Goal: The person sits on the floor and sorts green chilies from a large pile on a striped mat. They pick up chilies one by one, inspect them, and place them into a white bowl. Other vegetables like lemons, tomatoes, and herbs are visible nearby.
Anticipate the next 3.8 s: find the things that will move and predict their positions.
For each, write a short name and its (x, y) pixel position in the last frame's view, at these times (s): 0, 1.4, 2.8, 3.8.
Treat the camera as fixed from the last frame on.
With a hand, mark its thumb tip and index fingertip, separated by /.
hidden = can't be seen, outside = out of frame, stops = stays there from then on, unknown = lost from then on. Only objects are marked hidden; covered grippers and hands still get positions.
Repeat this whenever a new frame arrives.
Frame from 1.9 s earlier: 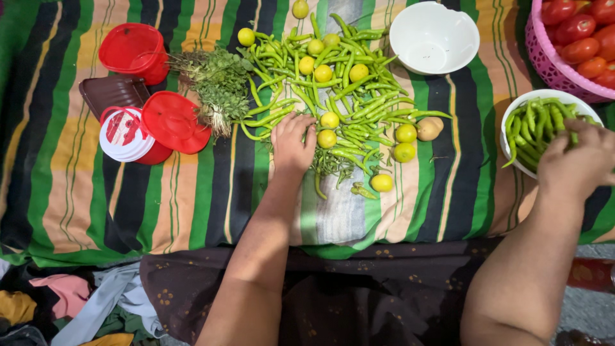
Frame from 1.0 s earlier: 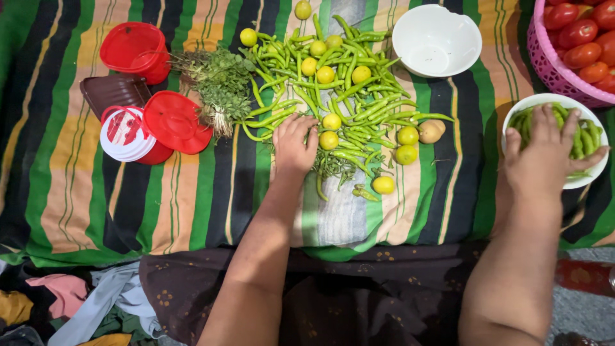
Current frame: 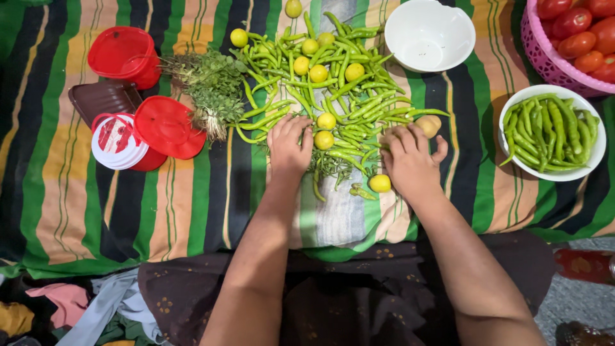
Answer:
left hand: (309, 131)/(309, 122) (332, 129)/(327, 117) (402, 151)/(402, 128) (384, 143)/(389, 124)
right hand: (385, 154)/(389, 137) (596, 130)/(608, 129) (592, 146)/(592, 142) (393, 159)/(399, 137)

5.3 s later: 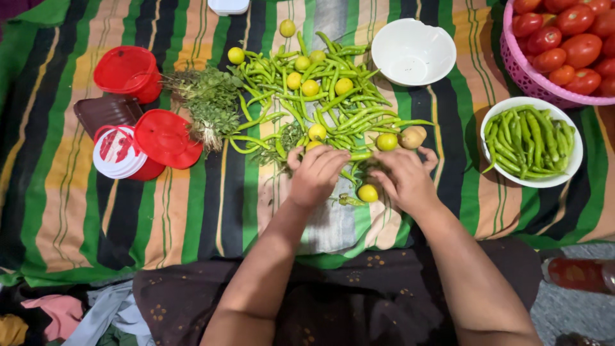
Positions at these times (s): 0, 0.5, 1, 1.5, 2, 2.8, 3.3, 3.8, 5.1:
long thick green chili: (359, 156) (361, 163) (378, 153) (371, 156) (369, 156) (451, 128) (536, 144) (529, 129) hidden
right hand: (375, 176)/(376, 157) (376, 171)/(372, 161) (407, 160)/(405, 153) (400, 165)/(400, 162) (396, 168)/(399, 167) (468, 147)/(478, 150) (543, 161)/(554, 159) (524, 158)/(524, 150) (408, 135)/(419, 113)

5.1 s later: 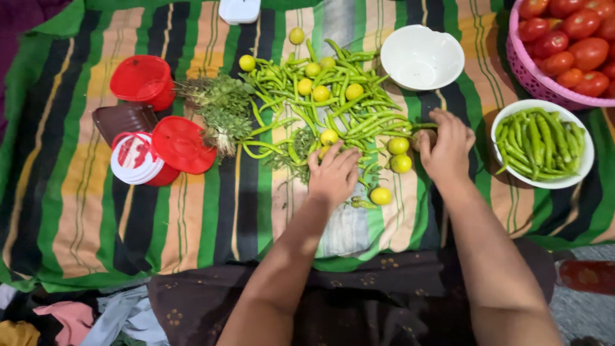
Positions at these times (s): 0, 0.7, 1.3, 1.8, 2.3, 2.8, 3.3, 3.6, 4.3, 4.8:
white bowl with chipped rim: (422, 58) (422, 75) (446, 108) stops
slender green chili: hidden hidden hidden hidden (363, 178) (451, 121) (436, 134) stops
short green chili: hidden hidden hidden hidden hidden hidden hidden (367, 171) (428, 146) (433, 120)
right hand: (422, 135)/(433, 114) (418, 113)/(415, 107) (438, 158)/(444, 140) (394, 177)/(397, 168) (372, 182)/(378, 176) (468, 140)/(474, 139) (406, 163)/(409, 157) (376, 174)/(380, 164) (425, 149)/(428, 145) (612, 167)/outside

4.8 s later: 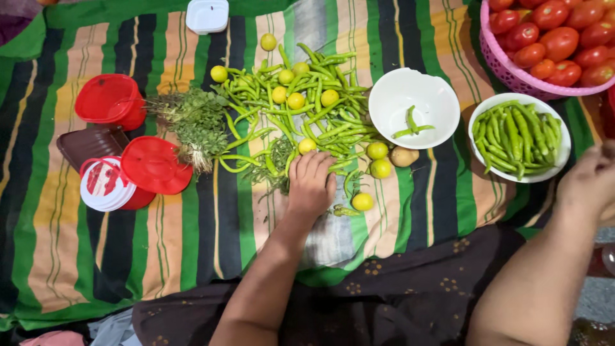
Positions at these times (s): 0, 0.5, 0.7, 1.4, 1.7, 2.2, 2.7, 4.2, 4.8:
white bowl full of green chilies: (519, 137) (521, 129) (531, 104) (436, 10) (436, 22) stops
white bowl with chipped rim: (414, 109) (414, 109) (414, 109) (414, 109) (414, 109) (414, 109) (489, 102) (526, 134) (526, 134)
curved green chili: hidden hidden hidden hidden hidden hidden (412, 137) (405, 140) (530, 117)
right hand: (584, 151)/(589, 145) (562, 153)/(553, 154) (573, 130)/(563, 129) (467, 25)/(460, 29) (485, 33)/(475, 46) (457, 119)/(455, 119) (517, 135)/(521, 123) (423, 144)/(417, 133) (542, 148)/(553, 137)

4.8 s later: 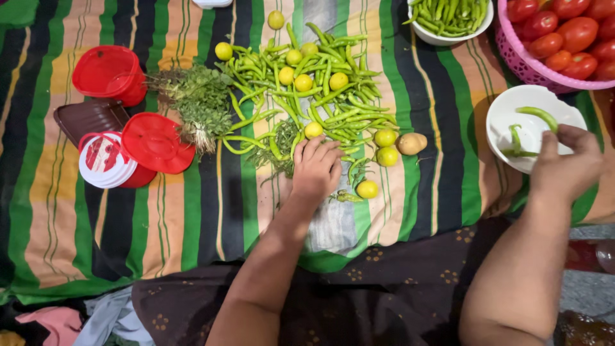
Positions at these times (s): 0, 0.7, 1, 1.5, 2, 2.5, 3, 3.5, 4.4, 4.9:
curved green chili: (540, 114) (532, 143) stops
plump green chili: hidden hidden (369, 118) (371, 118) (513, 93) (513, 122) (497, 146) stops
long thin green chili: hidden hidden hidden hidden hidden hidden hidden (370, 111) (468, 126) (507, 136)
left hand: (337, 159)/(341, 153) (336, 159)/(340, 153) (336, 161)/(340, 155) (335, 160)/(339, 155) (334, 161)/(339, 155) (334, 161)/(338, 154) (335, 160)/(338, 153) (336, 161)/(341, 155) (347, 148)/(349, 139) (364, 150)/(344, 154)
right hand: (548, 145)/(560, 136) (454, 124)/(456, 118) (401, 131)/(388, 125) (403, 130)/(396, 125) (527, 127)/(525, 125) (523, 147)/(516, 142) (424, 123)/(423, 119) (397, 131)/(390, 113) (474, 141)/(480, 134) (510, 145)/(517, 139)

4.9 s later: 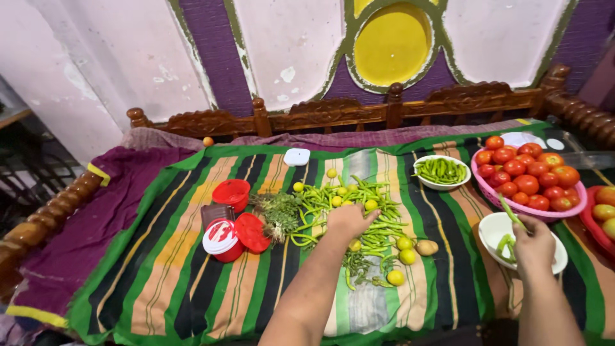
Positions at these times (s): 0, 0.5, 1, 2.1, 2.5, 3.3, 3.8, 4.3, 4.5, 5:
long thin green chili: (510, 213) (522, 209) (539, 198) (495, 205) (495, 205) hidden hidden hidden hidden hidden
light green chili: hidden hidden hidden (355, 202) (357, 200) (481, 180) (488, 199) stops
green chili: hidden hidden hidden hidden hidden hidden hidden (364, 187) (365, 192) (409, 184)
left hand: (379, 212)/(360, 215) (347, 199)/(342, 179) (340, 181)/(336, 169) (337, 186)/(337, 177) (337, 185)/(337, 177) (338, 186)/(337, 177) (341, 185)/(339, 178) (347, 191)/(348, 184) stops
right hand: (515, 222)/(521, 217) (525, 222)/(534, 219) (543, 209)/(551, 202) (366, 215)/(363, 206) (369, 207)/(370, 200) (487, 193)/(497, 190) (494, 205)/(512, 192) (390, 201)/(395, 191) (378, 207)/(381, 195) (419, 194)/(423, 192)

